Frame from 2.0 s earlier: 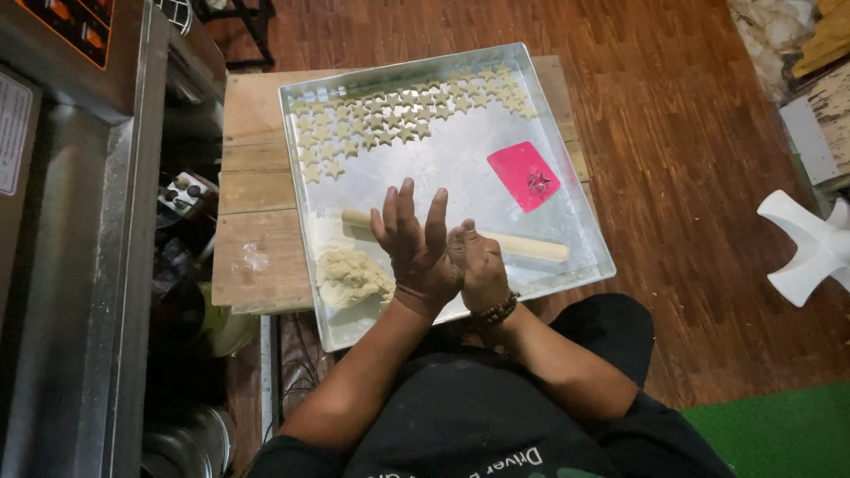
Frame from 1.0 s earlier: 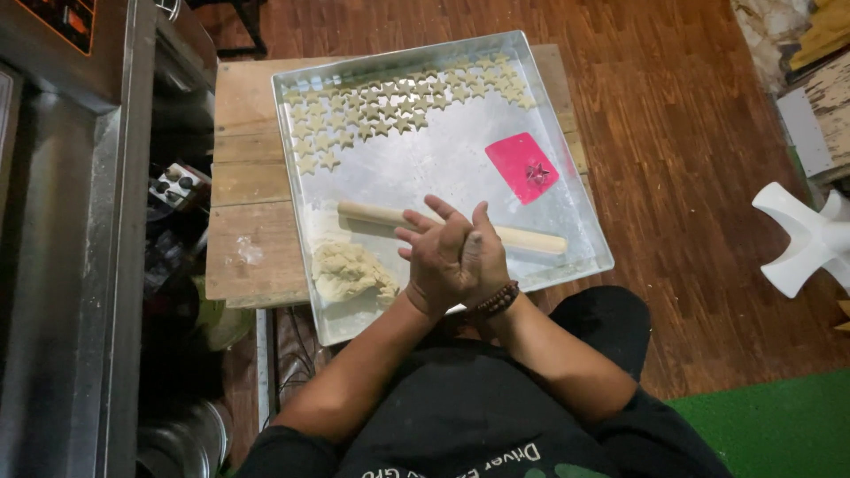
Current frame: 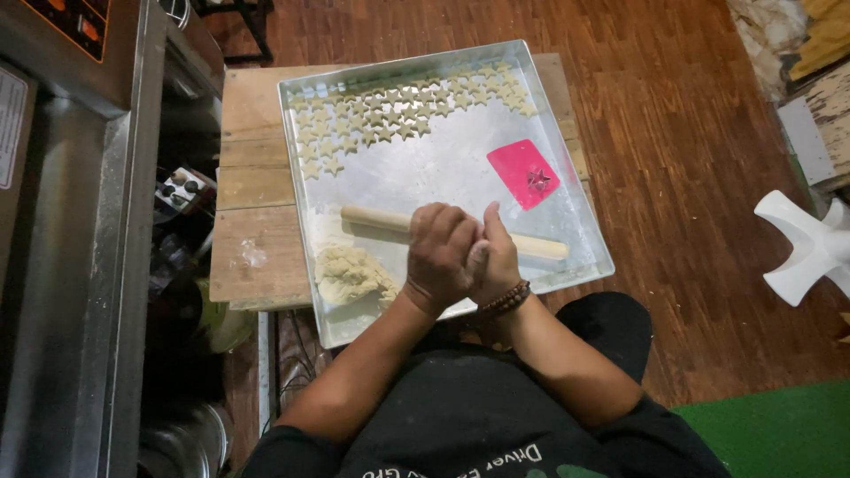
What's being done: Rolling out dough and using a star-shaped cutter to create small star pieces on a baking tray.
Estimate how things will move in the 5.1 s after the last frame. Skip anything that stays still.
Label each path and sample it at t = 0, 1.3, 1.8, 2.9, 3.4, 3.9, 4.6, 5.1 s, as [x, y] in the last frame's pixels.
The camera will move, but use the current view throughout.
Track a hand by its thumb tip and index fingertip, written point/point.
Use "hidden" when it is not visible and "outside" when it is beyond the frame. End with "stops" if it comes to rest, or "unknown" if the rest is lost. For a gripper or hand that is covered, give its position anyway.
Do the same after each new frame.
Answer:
wooden rolling pin: [454, 232] [454, 232] [454, 232] [465, 188] [461, 204] [487, 205] [489, 212] [489, 212]
small piece of dough: hidden hidden hidden [453, 217] [463, 228] [468, 227] [458, 236] [457, 242]
left hand: [489, 247]/[475, 229] [469, 232]/[459, 195] [467, 232]/[449, 255] [459, 227]/[449, 208] [441, 232]/[440, 219] [469, 239]/[461, 217] [458, 257]/[455, 215] [452, 246]/[458, 232]
right hand: [495, 204]/[451, 218] [471, 229]/[464, 223] [487, 208]/[425, 220] [483, 220]/[486, 197] [486, 229]/[482, 204] [502, 226]/[502, 203] [460, 253]/[462, 220] [464, 245]/[459, 236]

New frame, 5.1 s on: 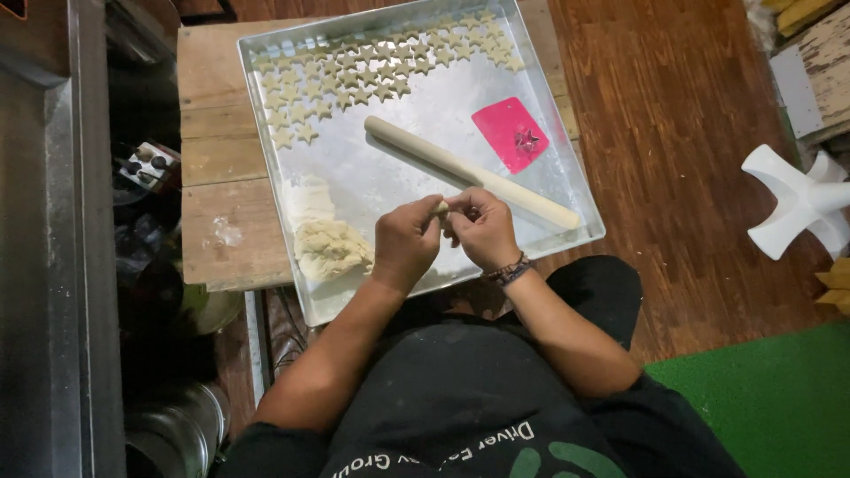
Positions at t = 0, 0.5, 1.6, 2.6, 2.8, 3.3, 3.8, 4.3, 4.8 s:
left hand: [436, 214]/[443, 199] [431, 219]/[418, 161] [466, 204]/[452, 124] [474, 228]/[454, 161] [493, 244]/[468, 169] [473, 198]/[445, 193] [442, 188]/[405, 137] [476, 240]/[467, 187] [463, 215]/[457, 156]
right hand: [449, 213]/[444, 203] [445, 201]/[451, 179] [514, 195]/[471, 145] [463, 208]/[449, 180] [478, 205]/[463, 157] [499, 163]/[419, 157] [452, 209]/[429, 211] [464, 200]/[424, 201] [452, 216]/[452, 176]

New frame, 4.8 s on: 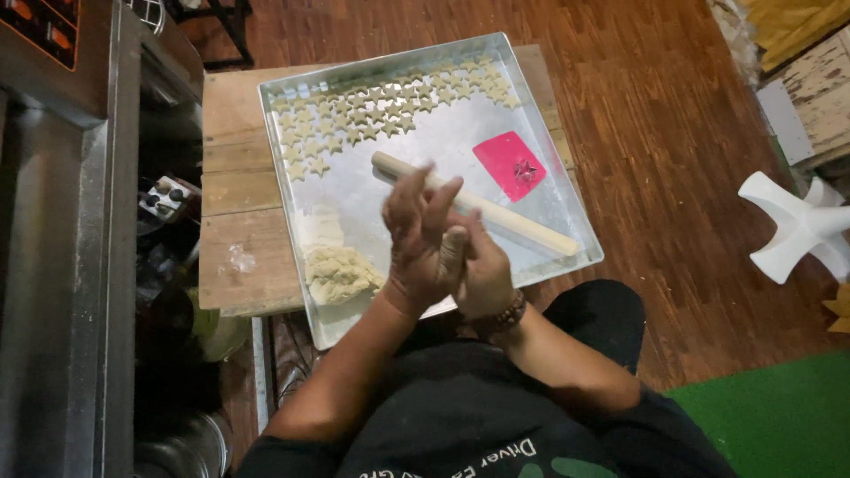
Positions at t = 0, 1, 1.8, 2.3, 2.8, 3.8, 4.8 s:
left hand: [466, 238]/[459, 184] [480, 260]/[466, 179] [492, 267]/[486, 195] [500, 260]/[490, 188] [474, 247]/[460, 175] [487, 263]/[475, 204] [448, 220]/[421, 174]
right hand: [455, 240]/[455, 203] [444, 234]/[439, 221] [442, 220]/[430, 215] [454, 256]/[455, 203] [462, 249]/[455, 234] [490, 211]/[456, 187] [435, 227]/[432, 209]

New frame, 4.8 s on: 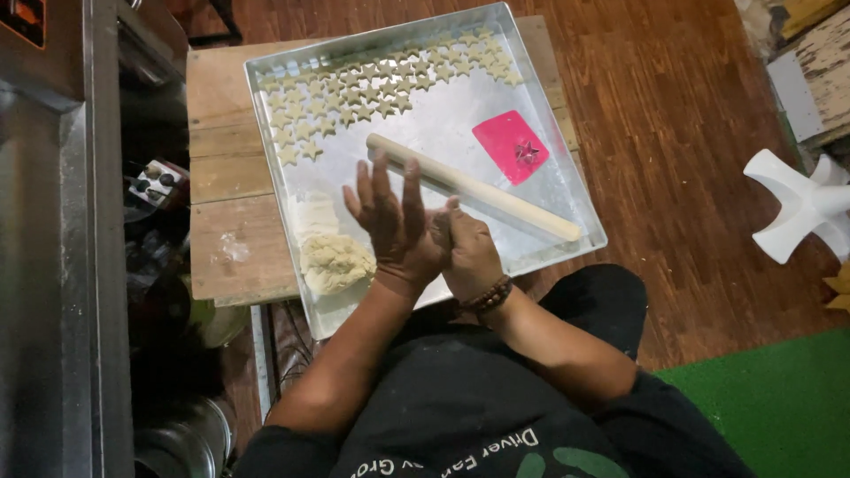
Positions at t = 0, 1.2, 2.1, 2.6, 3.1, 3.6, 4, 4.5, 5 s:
wooden rolling pin: [474, 187] [457, 212] [446, 208] [444, 191] [443, 189] [442, 179] [445, 166] [446, 158] [444, 147]
small piece of dough: hidden hidden [449, 189] [449, 189] [449, 189] [449, 189] [449, 189] [446, 179] [445, 171]
left hand: [448, 208]/[419, 160] [414, 208]/[427, 200] [415, 212]/[420, 208] [418, 196]/[414, 185] [426, 153]/[408, 134] [424, 144]/[404, 118] [423, 130]/[403, 108] [420, 119]/[401, 96] [419, 99]/[401, 76]
right hand: [434, 215]/[430, 195] [439, 182]/[436, 174] [481, 181]/[474, 168] [479, 174]/[484, 149] [474, 173]/[484, 142] [471, 158]/[484, 124] [470, 145]/[485, 108] [473, 133]/[487, 98] [480, 112]/[490, 91]

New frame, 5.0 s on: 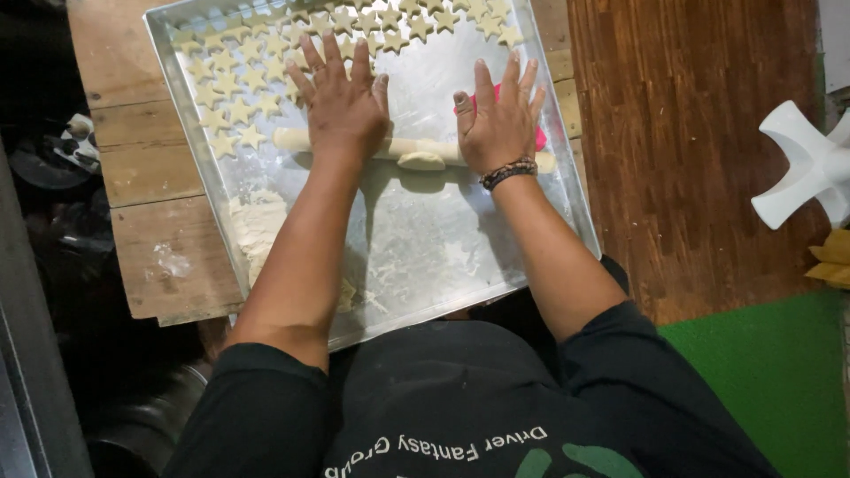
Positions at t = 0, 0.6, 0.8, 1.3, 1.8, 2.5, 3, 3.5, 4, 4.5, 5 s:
wooden rolling pin: [414, 150] [412, 156] [413, 163] [414, 173] [412, 184] [412, 198] [413, 208] [413, 183] [414, 161] [414, 148] [413, 136]
small piece of dough: [421, 158] [420, 161] [420, 166] [421, 171] [422, 173] [421, 191] [423, 204] [423, 174] [421, 161] [421, 148] [421, 137]
left hand: [382, 77]/[360, 38] [390, 97]/[368, 58] [391, 113]/[370, 73] [393, 135]/[374, 95] [393, 151]/[372, 112] [390, 179]/[369, 148] [393, 199]/[373, 163] [388, 151]/[372, 110] [387, 121]/[369, 79] [384, 93]/[365, 51] [383, 70]/[363, 29]
right hand: [463, 95]/[477, 62] [458, 114]/[472, 77] [456, 127]/[469, 83] [453, 150]/[464, 113] [452, 166]/[463, 124] [447, 193]/[465, 151] [450, 216]/[466, 168] [455, 158]/[472, 115] [455, 124]/[474, 84] [456, 96]/[475, 61] [459, 71]/[476, 47]

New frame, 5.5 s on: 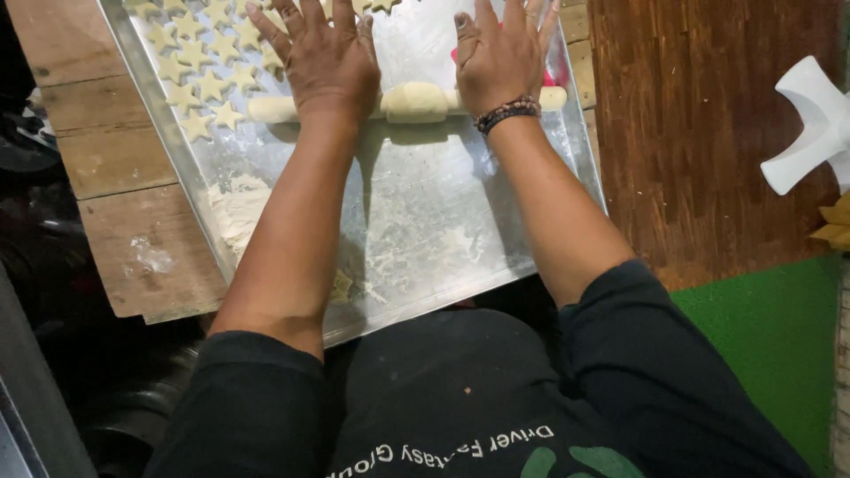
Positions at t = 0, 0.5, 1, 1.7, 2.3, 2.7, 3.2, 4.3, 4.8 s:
wooden rolling pin: [408, 104] [409, 109] [408, 130] [410, 142] [410, 151] [410, 155] [413, 160] [414, 166] [414, 185]
small piece of dough: [414, 104] [417, 108] [419, 130] [421, 144] [421, 151] [419, 146] [422, 158] [415, 148] [419, 156]
left hand: [363, 16]/outside [376, 41]/outside [384, 84]/[362, 34] [396, 114]/[370, 65] [396, 127]/[375, 77] [399, 138]/[376, 84] [420, 180]/[389, 106] [416, 190]/[385, 142] [413, 214]/[389, 159]
right hand: [469, 13]/outside [467, 33]/[475, 6] [468, 81]/[474, 44] [469, 110]/[474, 75] [448, 155]/[462, 80] [433, 124]/[476, 76] [449, 137]/[474, 95] [430, 129]/[480, 88] [448, 164]/[466, 117]

